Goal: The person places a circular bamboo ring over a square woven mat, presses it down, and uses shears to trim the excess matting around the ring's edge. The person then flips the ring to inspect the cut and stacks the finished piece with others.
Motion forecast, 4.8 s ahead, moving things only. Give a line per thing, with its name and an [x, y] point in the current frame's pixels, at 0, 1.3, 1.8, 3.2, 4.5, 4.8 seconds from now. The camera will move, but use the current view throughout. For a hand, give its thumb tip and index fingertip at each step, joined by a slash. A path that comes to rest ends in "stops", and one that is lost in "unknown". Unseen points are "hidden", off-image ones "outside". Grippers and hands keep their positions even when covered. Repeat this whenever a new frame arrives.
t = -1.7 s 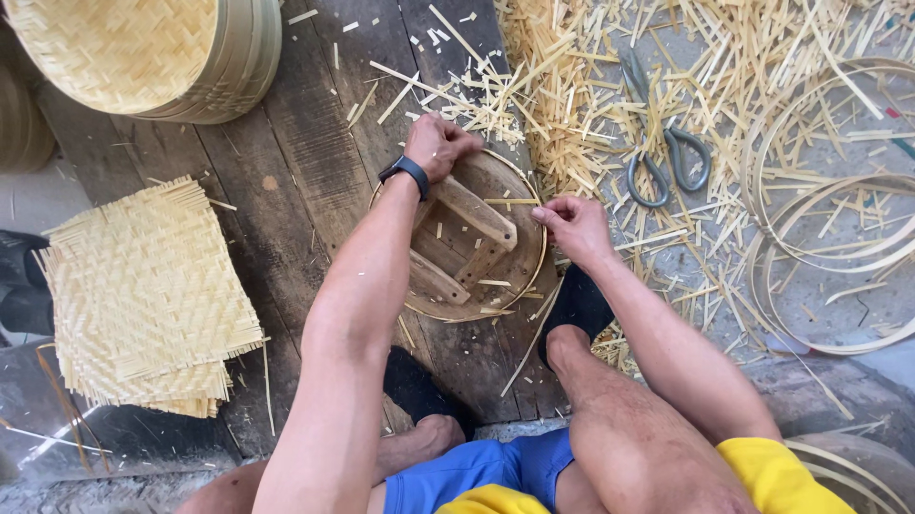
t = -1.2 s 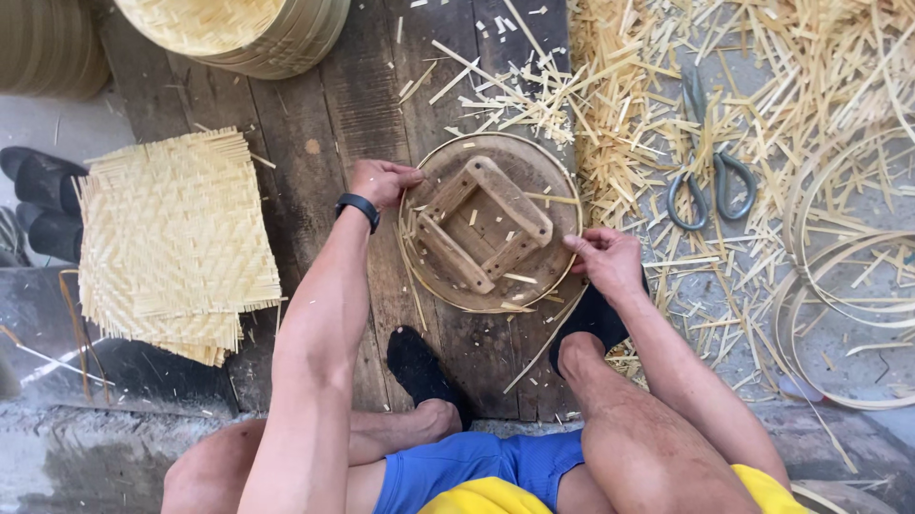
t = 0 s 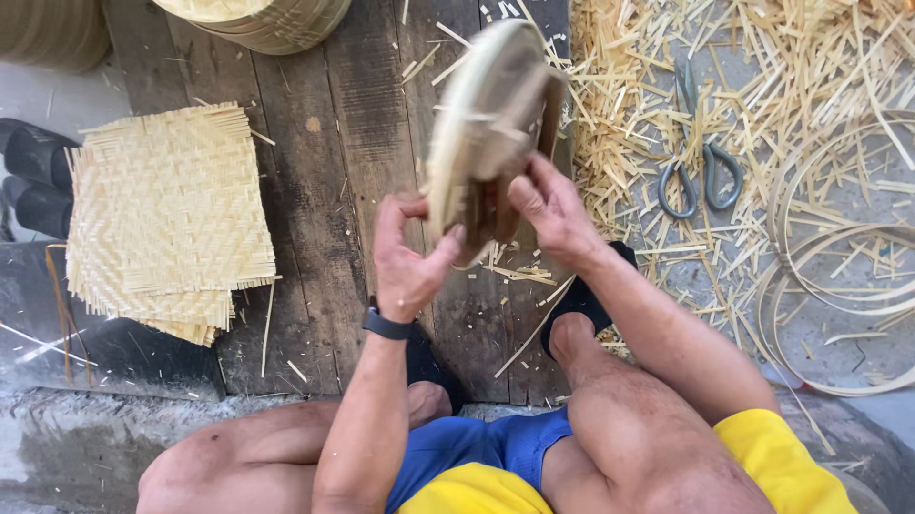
round woven bamboo tray: [469, 136] [478, 167] outside [208, 0] stops
round wooden mold with legs: [503, 143] [553, 201] [517, 196] [517, 186] hidden hidden
square woven bamboo mat: [172, 207] [172, 207] [172, 207] [149, 221] [493, 176] [484, 170]
left hand: [454, 234]/[429, 210] [562, 248]/[554, 206] [325, 95]/[350, 74] [226, 240]/[224, 240] [401, 210]/[393, 210] [413, 223]/[406, 227]
right hand: [524, 187]/[515, 152] [630, 237]/[648, 218] [590, 257]/[597, 244] [595, 219]/[601, 236] [536, 211]/[569, 172] [484, 239]/[481, 195]

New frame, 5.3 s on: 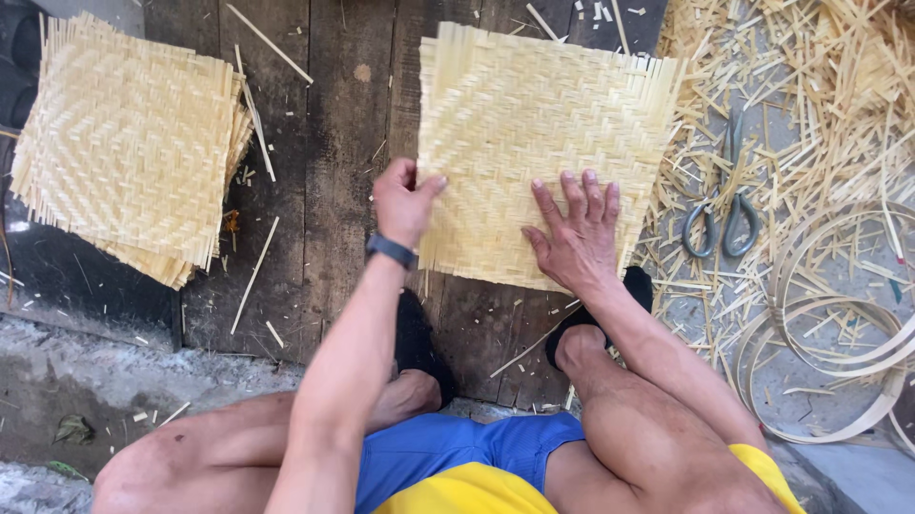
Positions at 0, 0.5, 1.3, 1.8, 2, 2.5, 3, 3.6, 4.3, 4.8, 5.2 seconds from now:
square woven bamboo mat: [540, 160] [494, 136] [556, 184] stops
thin bamboo ring: [851, 288] [851, 288] outside [745, 462] [700, 429] [666, 209] [606, 273] [549, 161] [548, 162] [548, 166] [541, 174]
left hand: [447, 179]/[435, 175] [416, 161]/[401, 150] [708, 239]/[642, 125] [615, 340]/[643, 306] [638, 243]/[593, 316] [424, 156]/[491, 163] [468, 128]/[456, 178] [437, 147]/[433, 141] [450, 159]/[442, 150] [453, 163]/[445, 158] [461, 152]/[446, 137]
right hand: [526, 230]/[538, 184] [742, 227]/[781, 219] [890, 398]/outside [685, 304]/[805, 303] [614, 308]/[714, 309] outside/[905, 166] [771, 213]/[753, 193] [654, 174]/[664, 154] [652, 177]/[662, 167] [649, 180]/[656, 174] [601, 209]/[633, 172]

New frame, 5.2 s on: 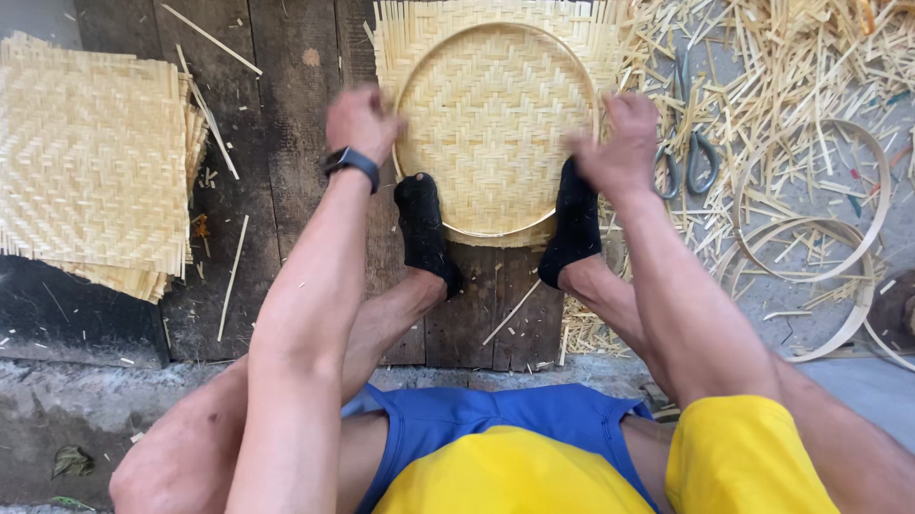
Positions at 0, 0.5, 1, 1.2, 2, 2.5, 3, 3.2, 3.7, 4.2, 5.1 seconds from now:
round wooden mold with legs: hidden hidden hidden hidden hidden hidden hidden hidden hidden [515, 140] [520, 162]
square woven bamboo mat: [495, 123] [510, 114] [507, 129] [499, 140] [506, 142] [512, 148] [510, 125] [510, 125] [493, 144] [515, 135] [523, 162]
thin bamboo ring: [495, 128] [511, 128] [505, 143] [497, 151] [504, 147] [512, 149] [510, 127] [510, 127] [493, 145] [516, 139] [522, 163]
left hand: [410, 115]/[392, 101] [499, 7]/[494, 0] [487, 24]/[472, 55] [487, 24]/[475, 41] [443, 7]/outside [408, 82]/[416, 116] [390, 105]/[371, 111] [373, 116]/[362, 124] [377, 119]/[395, 129] [396, 103]/[413, 102] [517, 155]/[472, 122]
right hand: [559, 156]/[585, 115] [489, 224]/[473, 165] [530, 33]/[530, 54] [560, 28]/[562, 36] [462, 15]/[484, 44] [449, 38]/[483, 35] [781, 207]/[799, 193] [728, 228]/[732, 218] [616, 107]/[581, 112] [636, 119]/[604, 117] [659, 141]/[667, 125]

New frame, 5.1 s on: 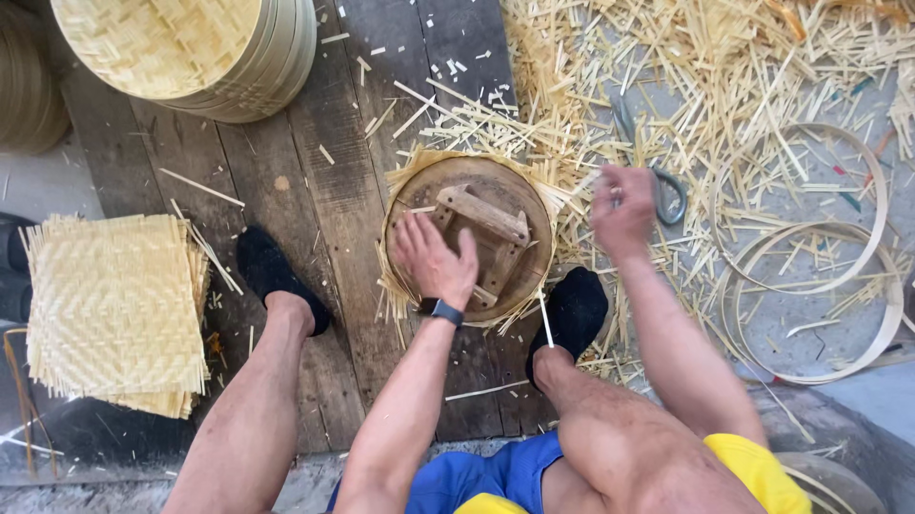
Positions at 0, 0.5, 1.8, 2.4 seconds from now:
gray metal shears: [639, 160] [628, 239] [573, 206] [557, 195]
left hand: [464, 232]/[418, 212] [513, 238]/[477, 191] [490, 279]/[504, 220] [513, 247]/[452, 213]
right hand: [599, 192]/[601, 177] [609, 264]/[633, 252] [589, 211]/[603, 209] [566, 216]/[592, 194]

